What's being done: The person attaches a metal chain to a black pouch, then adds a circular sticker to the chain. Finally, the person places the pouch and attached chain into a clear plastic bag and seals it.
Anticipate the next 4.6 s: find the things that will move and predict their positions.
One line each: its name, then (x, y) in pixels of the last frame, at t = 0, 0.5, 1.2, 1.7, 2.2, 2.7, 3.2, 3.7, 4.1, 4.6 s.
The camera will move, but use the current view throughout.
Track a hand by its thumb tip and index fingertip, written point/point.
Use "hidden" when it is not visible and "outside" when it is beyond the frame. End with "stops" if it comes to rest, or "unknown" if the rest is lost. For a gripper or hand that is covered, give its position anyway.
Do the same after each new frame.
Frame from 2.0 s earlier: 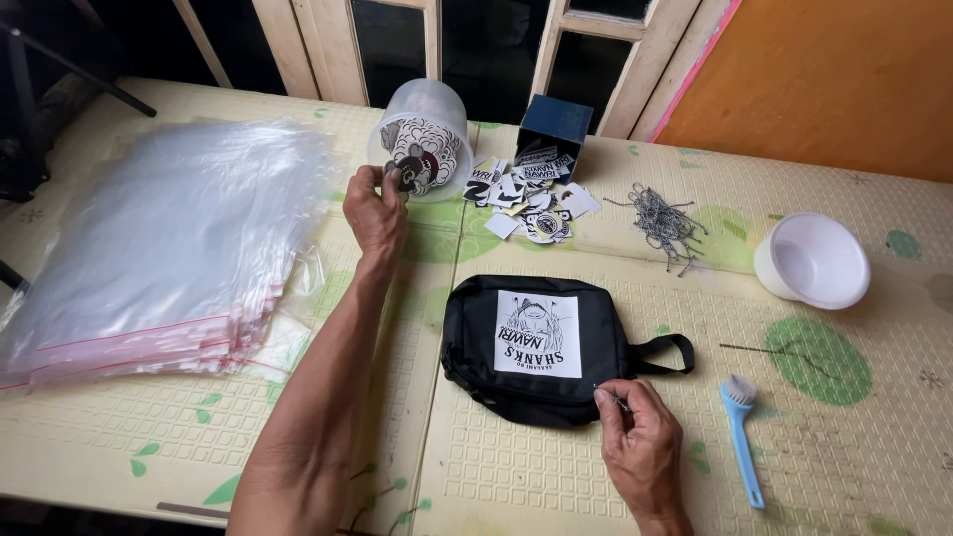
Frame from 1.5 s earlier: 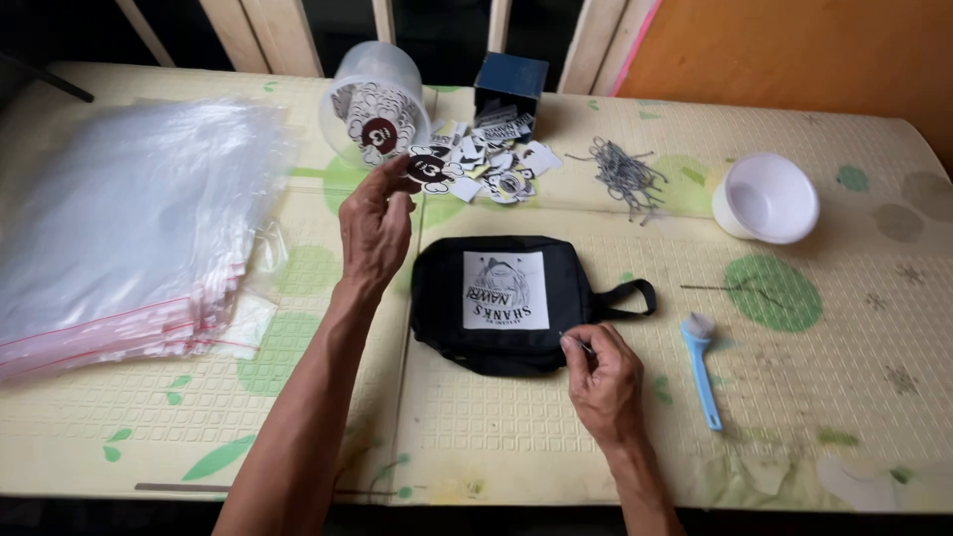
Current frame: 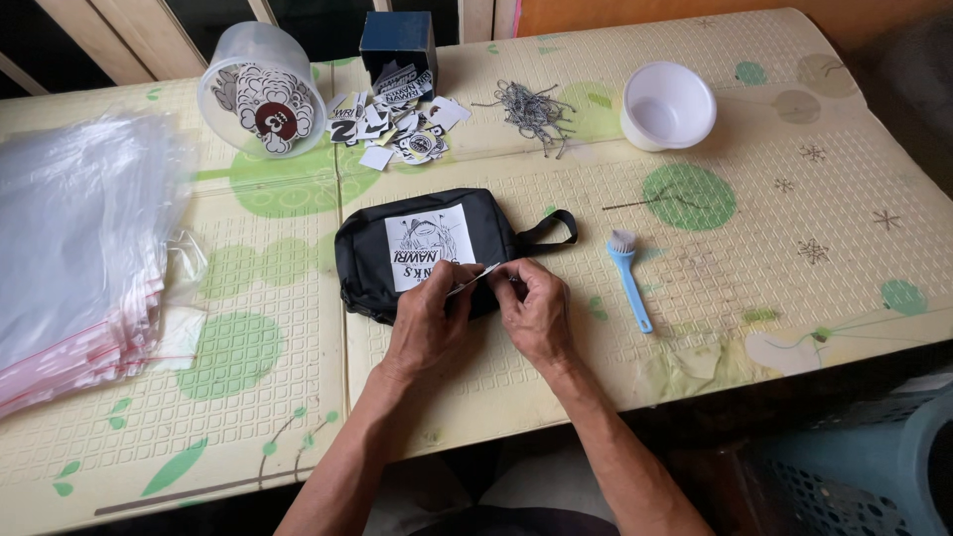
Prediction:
round skull and crossbones tag: (474, 278) (479, 287) (489, 283) (494, 290) (489, 282) (483, 275) (479, 271) (480, 275) (481, 278) (482, 284)
left hand: (469, 286)/(471, 283) (473, 300)/(473, 289) (479, 277)/(478, 250) (477, 280)/(483, 270) (492, 282)/(494, 280) (494, 304)/(489, 270) (491, 305)/(496, 282) (488, 304)/(496, 277) (490, 286)/(499, 274) (492, 277)/(490, 280)
right hand: (495, 271)/(491, 275) (499, 273)/(494, 276) (501, 276)/(496, 278) (508, 270)/(497, 267) (498, 278)/(495, 275) (501, 275)/(493, 276) (502, 279)/(496, 280) (498, 276)/(497, 272) (502, 266)/(504, 273) (509, 288)/(506, 275)

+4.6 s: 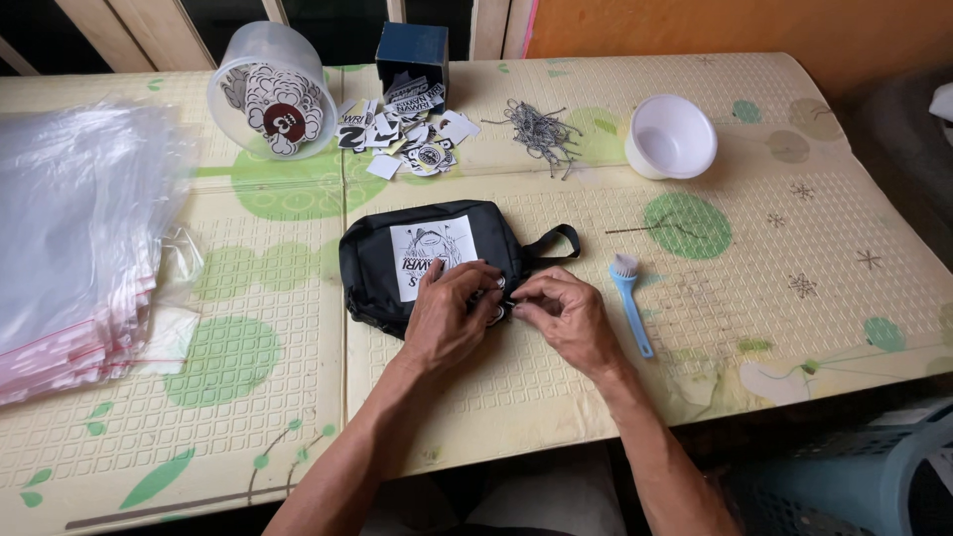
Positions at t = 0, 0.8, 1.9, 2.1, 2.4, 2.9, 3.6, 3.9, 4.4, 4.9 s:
right hand: (515, 306)/(513, 293) (507, 297)/(508, 291) (504, 294)/(505, 293) (502, 296)/(504, 294) (503, 296)/(505, 294) (521, 285)/(518, 282) (519, 310)/(525, 317) (532, 308)/(531, 306) (526, 292)/(512, 281) (506, 294)/(506, 271)

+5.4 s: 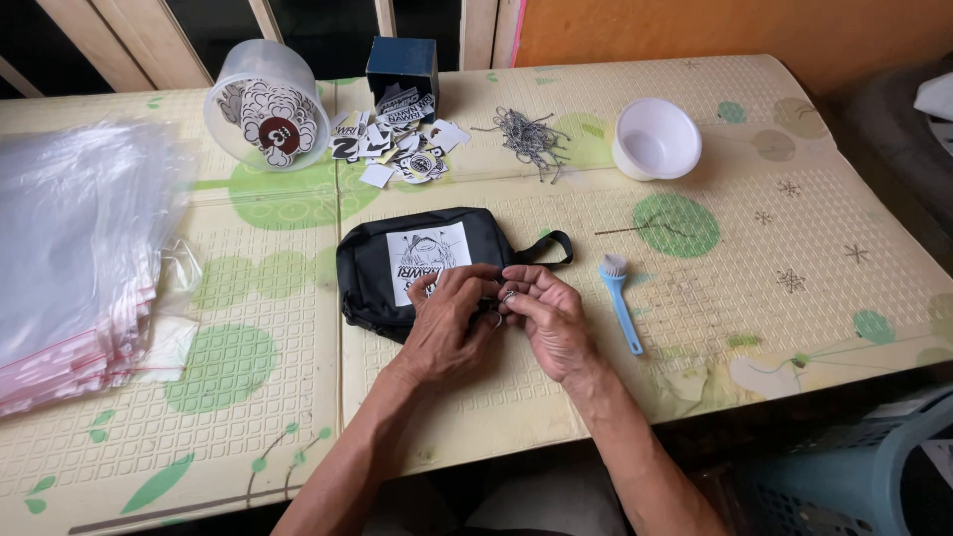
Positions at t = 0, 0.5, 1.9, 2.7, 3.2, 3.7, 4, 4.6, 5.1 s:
right hand: (507, 297)/(506, 272) (511, 296)/(512, 270) (508, 311)/(504, 303) (500, 328)/(493, 312) (498, 316)/(490, 306) (499, 314)/(501, 316) (502, 299)/(501, 302) stops

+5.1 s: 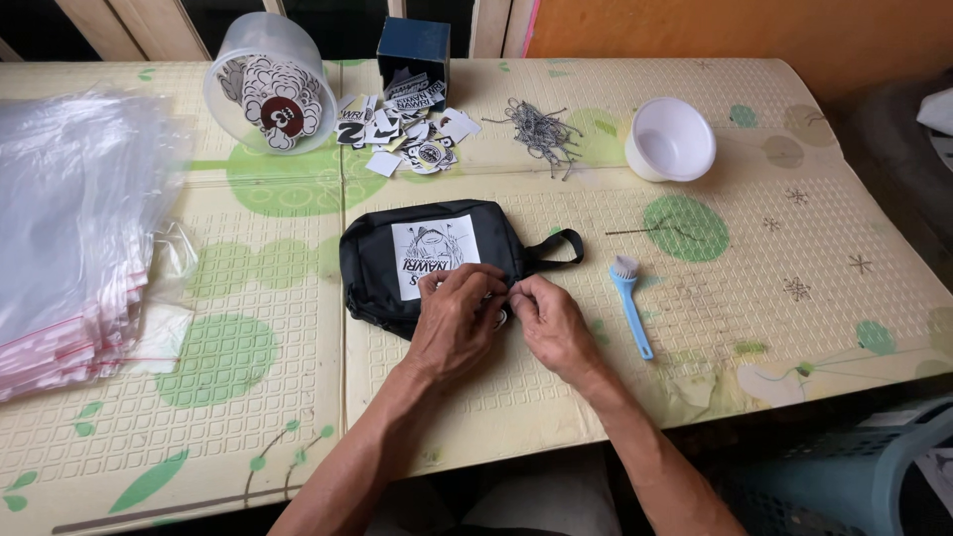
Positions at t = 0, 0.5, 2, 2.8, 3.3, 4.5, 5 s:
round skull and crossbones tag: (499, 311) (497, 303) (492, 297) (496, 300) (492, 301) (470, 305) (465, 306)
left hand: (500, 301)/(500, 294) (495, 296)/(494, 292) (480, 303)/(481, 284) (492, 307)/(504, 286) (482, 308)/(490, 281) (388, 313)/(360, 293) (437, 315)/(426, 283)
right hand: (518, 295)/(509, 300) (510, 297)/(498, 306) (518, 297)/(516, 301) (518, 299)/(515, 301) (514, 305)/(513, 308) (487, 334)/(486, 290) (479, 333)/(486, 291)

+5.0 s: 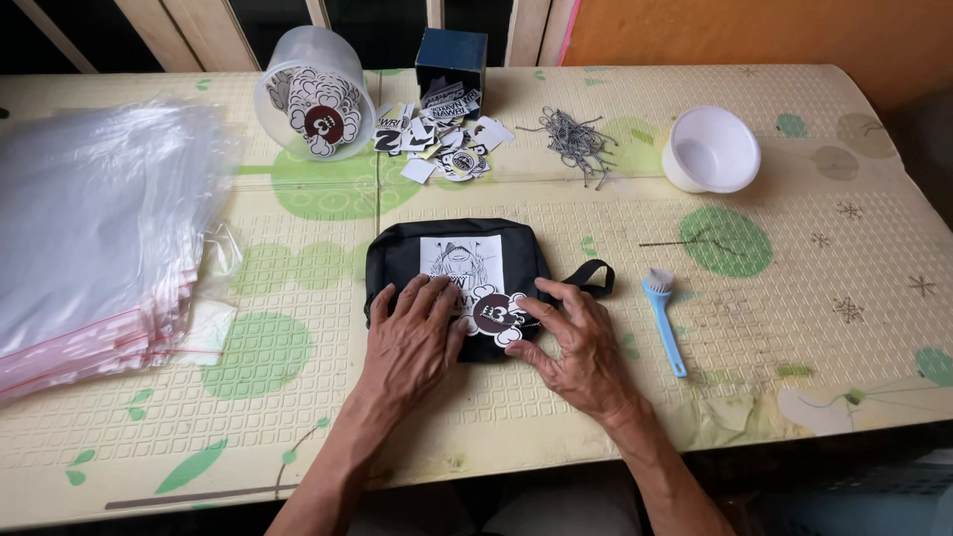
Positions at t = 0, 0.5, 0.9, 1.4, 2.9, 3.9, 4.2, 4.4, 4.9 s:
black pouch with white label: (459, 287) (457, 288) (458, 287) (459, 285) (453, 292) (454, 290) (493, 285) (520, 281) (510, 281)
round skull and crossbones tag: (494, 314) (497, 310) (497, 308) (498, 303) (492, 323) (496, 325) (539, 325) (566, 328) (552, 339)
clear plastic bag: hidden hidden hidden hidden (51, 250) (151, 296) (271, 287) (278, 294) (287, 295)
left hand: (466, 322)/(457, 290) (461, 317)/(451, 279) (461, 322)/(449, 280) (461, 327)/(451, 277) (327, 256)/(313, 237) (261, 265)/(263, 282) (351, 241)/(328, 261) (387, 333)/(346, 299) (360, 295)/(360, 292)
right hand: (507, 342)/(516, 300) (505, 343)/(518, 296) (502, 341)/(517, 296) (498, 336)/(519, 297) (490, 352)/(516, 288) (499, 352)/(524, 283) (553, 355)/(574, 289) (582, 355)/(602, 289) (423, 418)/(442, 327)

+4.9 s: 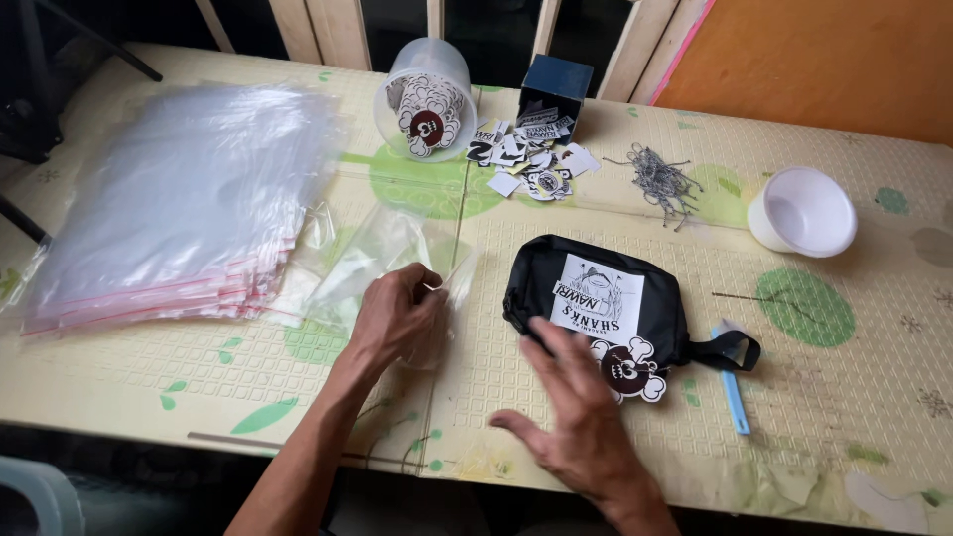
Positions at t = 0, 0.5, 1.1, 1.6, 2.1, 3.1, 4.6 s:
black pouch with white label: (596, 305) (594, 305) (576, 306) (582, 318) (559, 312) (542, 317) (509, 308)
round skull and crossbones tag: (627, 369) (627, 369) (644, 377) (650, 368) (607, 369) (591, 379) (533, 348)
clear plastic bag: (384, 280) (391, 279) (416, 280) (426, 281) (420, 292) stops
left hand: (440, 292)/(439, 290) (429, 297)/(431, 279) (495, 317)/(489, 298) (484, 322)/(509, 274) (491, 311)/(509, 275) (497, 291)/(497, 257) (523, 306)/(515, 260)
right hand: (487, 420)/(522, 337) (485, 353)/(506, 315) (556, 353)/(536, 334) (556, 361)/(537, 358) (511, 349)/(503, 354) (644, 292)/(634, 290) (531, 326)/(565, 302)

